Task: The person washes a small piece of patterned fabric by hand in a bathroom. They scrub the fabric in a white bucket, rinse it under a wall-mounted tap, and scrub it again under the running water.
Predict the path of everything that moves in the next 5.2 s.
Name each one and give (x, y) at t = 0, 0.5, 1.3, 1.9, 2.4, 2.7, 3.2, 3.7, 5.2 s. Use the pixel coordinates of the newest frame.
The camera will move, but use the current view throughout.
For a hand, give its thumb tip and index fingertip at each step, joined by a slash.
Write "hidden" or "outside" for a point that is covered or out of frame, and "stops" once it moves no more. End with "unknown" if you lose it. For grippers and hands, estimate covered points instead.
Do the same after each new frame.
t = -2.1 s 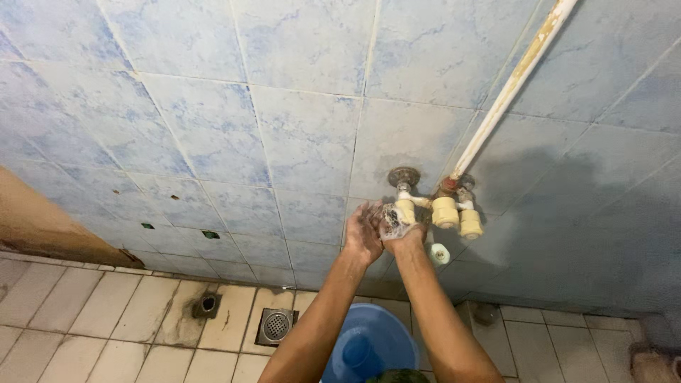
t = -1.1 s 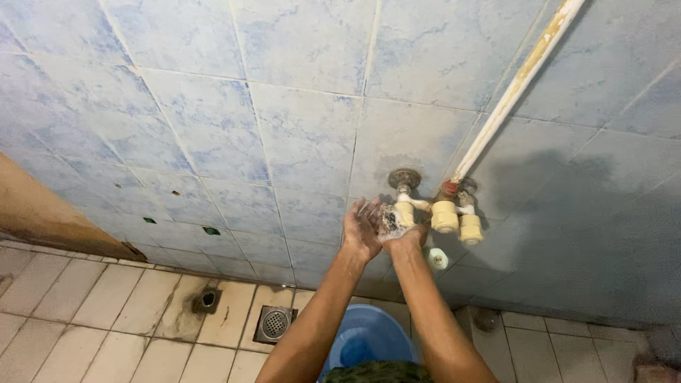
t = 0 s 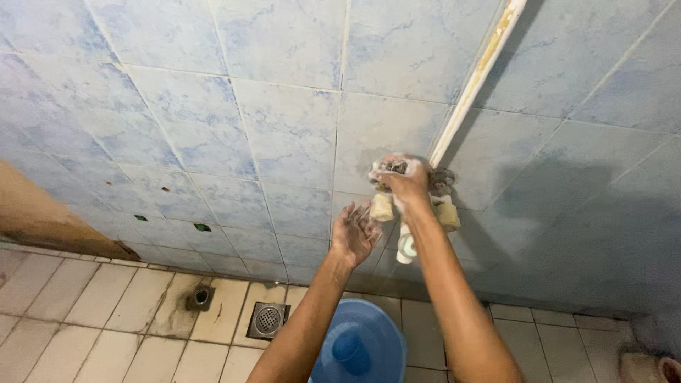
small soapy patterned cloth: (392, 169) (369, 206) (365, 199) (365, 197) (365, 200) (358, 196) (364, 195) (368, 200) (378, 220)
left hand: (351, 205)/(370, 204) (349, 208)/(369, 205) (343, 210)/(366, 205) (343, 213)/(367, 208) (346, 211)/(369, 206) (346, 213)/(366, 208) (343, 211)/(366, 206) (348, 214)/(369, 209) (339, 220)/(357, 212)
right hand: (375, 170)/(379, 159) (366, 217)/(363, 209) (359, 208)/(358, 199) (353, 209)/(356, 203) (357, 211)/(358, 204) (355, 211)/(358, 205) (356, 212)/(357, 198) (364, 214)/(362, 200) (369, 229)/(376, 215)

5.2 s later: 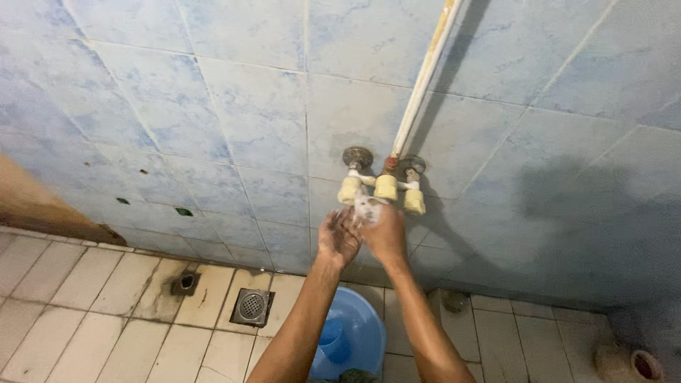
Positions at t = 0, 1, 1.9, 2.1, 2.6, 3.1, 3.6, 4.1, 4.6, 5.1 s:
small soapy patterned cloth: (367, 211) (368, 227) (371, 220) (370, 224) (372, 224) (366, 223) (371, 224) (386, 239) (409, 227) (391, 208)
left hand: (332, 211)/(350, 204) (335, 233)/(358, 230) (340, 237)/(351, 230) (339, 242)/(350, 239) (342, 240)/(353, 239) (341, 244)/(352, 241) (342, 244)/(352, 240) (347, 237)/(358, 232) (365, 222)/(368, 221) (384, 221)/(381, 208)
right hand: (358, 219)/(365, 206) (354, 239)/(358, 220) (362, 231)/(371, 210) (357, 229)/(366, 222) (361, 229)/(367, 220) (356, 217)/(364, 223) (360, 220)/(369, 228) (396, 214)/(392, 211) (438, 196)/(420, 196) (389, 210)/(393, 187)

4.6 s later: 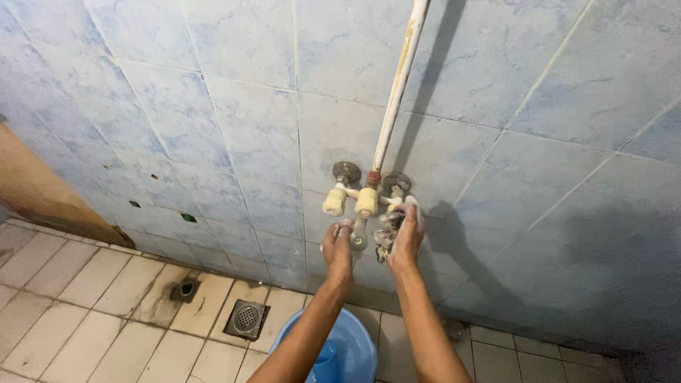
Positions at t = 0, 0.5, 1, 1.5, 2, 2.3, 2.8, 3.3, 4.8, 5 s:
small soapy patterned cloth: (388, 232) (370, 211) (375, 232) (373, 238) (360, 238) (353, 236) (371, 256) (381, 207) (383, 214) (380, 227)
left hand: (348, 226)/(351, 226) (362, 223)/(361, 211) (347, 226)/(347, 223) (348, 244)/(349, 233) (345, 242)/(348, 238) (346, 251)/(347, 236) (342, 242)/(347, 232) (360, 207)/(372, 213) (358, 206)/(376, 204) (355, 209)/(369, 204)
right hand: (415, 204)/(401, 205) (365, 212)/(374, 194) (378, 245)/(380, 235) (369, 252)/(369, 246) (354, 246)/(354, 237) (347, 244)/(349, 233) (374, 241)/(378, 235) (379, 215)/(375, 205) (378, 219)/(383, 208) (386, 214)/(382, 209)

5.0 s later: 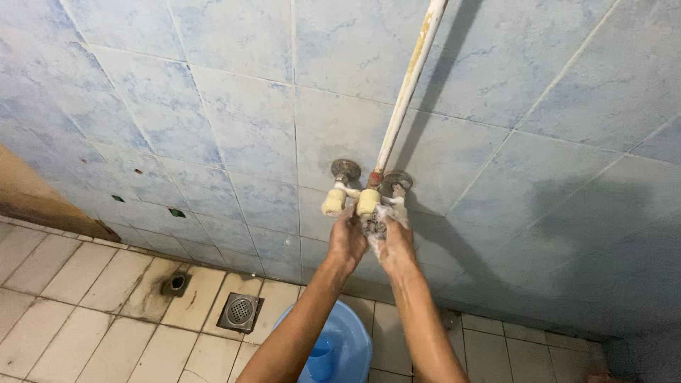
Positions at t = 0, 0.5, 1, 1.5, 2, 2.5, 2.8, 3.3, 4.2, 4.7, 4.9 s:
small soapy patterned cloth: (378, 223) (370, 222) (370, 217) (379, 229) (408, 209) (395, 217) (400, 234) (396, 217) (392, 245) (422, 234) (410, 238)
left hand: (352, 206)/(367, 199) (345, 209)/(357, 198) (344, 207)/(362, 202) (355, 202)/(375, 197) (366, 225)/(397, 225) (378, 230)/(399, 224) (379, 223)/(396, 219) (376, 229)/(394, 223) (368, 235)/(395, 240) (409, 228)/(401, 231) (396, 216)/(413, 224)
right hand: (384, 210)/(380, 204) (378, 204)/(366, 198) (376, 198)/(364, 193) (392, 209)/(381, 215) (404, 206)/(402, 212) (384, 217)/(388, 216) (405, 218)/(396, 216) (388, 209)/(392, 217) (390, 241)/(391, 245) (390, 253)/(404, 232) (388, 262)/(401, 229)

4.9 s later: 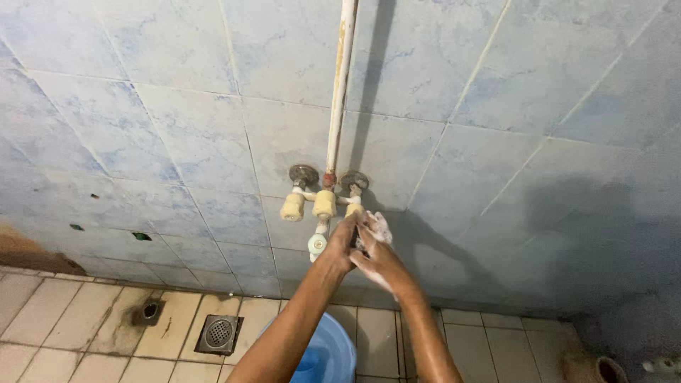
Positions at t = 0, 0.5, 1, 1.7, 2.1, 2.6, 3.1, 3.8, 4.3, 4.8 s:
small soapy patterned cloth: (369, 231) (350, 217) (327, 218) (320, 227) (324, 220) (346, 239) (321, 251) (326, 250) (326, 252) (348, 209)
left hand: (356, 212)/(373, 218) (314, 215)/(345, 210) (311, 231)/(326, 228) (305, 234)/(320, 225) (306, 241)/(322, 231) (306, 240)/(326, 228) (304, 250)/(321, 239) (304, 251)/(323, 238) (306, 249)/(323, 235) (303, 244)/(320, 229)
right hand: (351, 255)/(361, 224) (350, 228)/(348, 209) (326, 224)/(315, 216) (321, 236)/(308, 231) (320, 228)/(310, 218) (347, 230)/(336, 220) (332, 229)/(324, 231) (325, 232)/(319, 234) (319, 227)/(315, 237) (347, 199)/(340, 201)

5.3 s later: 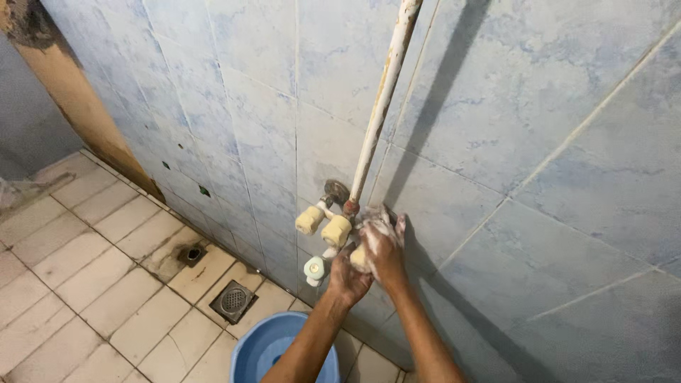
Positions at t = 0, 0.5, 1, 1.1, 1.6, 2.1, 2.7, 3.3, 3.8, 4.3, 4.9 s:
small soapy patterned cloth: (375, 222) (369, 234) (363, 224) (363, 223) (370, 222) (377, 225) (378, 213) (357, 219) (370, 216) (386, 231) (372, 233)
left hand: (352, 245)/(369, 240) (344, 240)/(365, 234) (339, 233)/(354, 223) (338, 233)/(354, 224) (343, 234)/(361, 228) (345, 232)/(362, 227) (340, 235)/(356, 228) (335, 230)/(351, 227) (331, 224)/(352, 221) (339, 239)/(354, 233) (335, 233)/(351, 227)
right hand: (364, 235)/(365, 221) (366, 256)/(361, 235) (363, 227)/(357, 214) (363, 229)/(354, 215) (376, 237)/(363, 224) (373, 241)/(371, 221) (384, 219)/(382, 204) (363, 223)/(366, 226) (375, 222)/(367, 217) (379, 236)/(385, 229) (371, 233)/(364, 229)

